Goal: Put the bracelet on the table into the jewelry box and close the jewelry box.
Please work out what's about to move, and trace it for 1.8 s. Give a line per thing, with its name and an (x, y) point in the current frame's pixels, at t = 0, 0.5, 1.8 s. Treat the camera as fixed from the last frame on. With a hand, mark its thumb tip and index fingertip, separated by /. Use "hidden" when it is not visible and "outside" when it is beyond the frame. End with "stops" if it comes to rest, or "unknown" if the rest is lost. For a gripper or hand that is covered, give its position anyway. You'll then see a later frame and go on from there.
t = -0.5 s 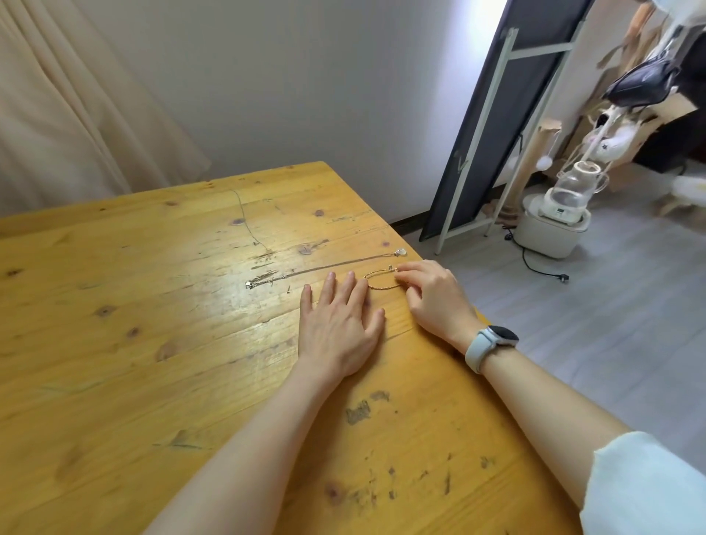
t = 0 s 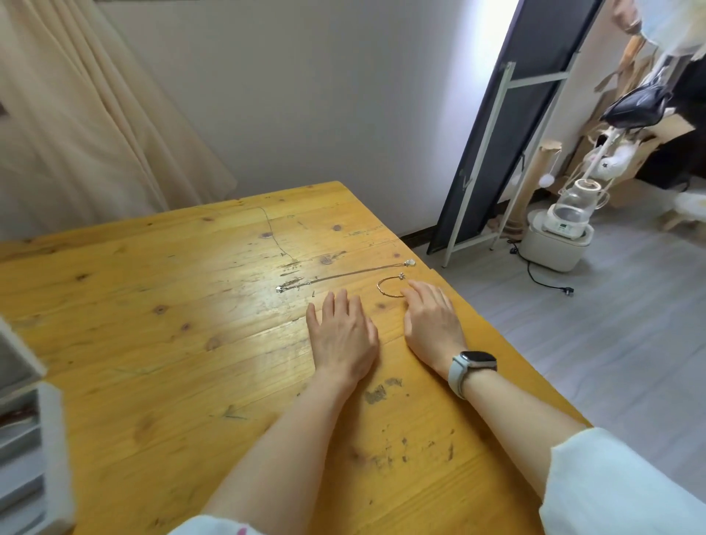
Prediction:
gray jewelry box: (24, 430) (24, 430) (82, 402)
left hand: (368, 313)/(357, 297) outside outside
right hand: (410, 309)/(401, 287) (76, 367)/(51, 339) outside

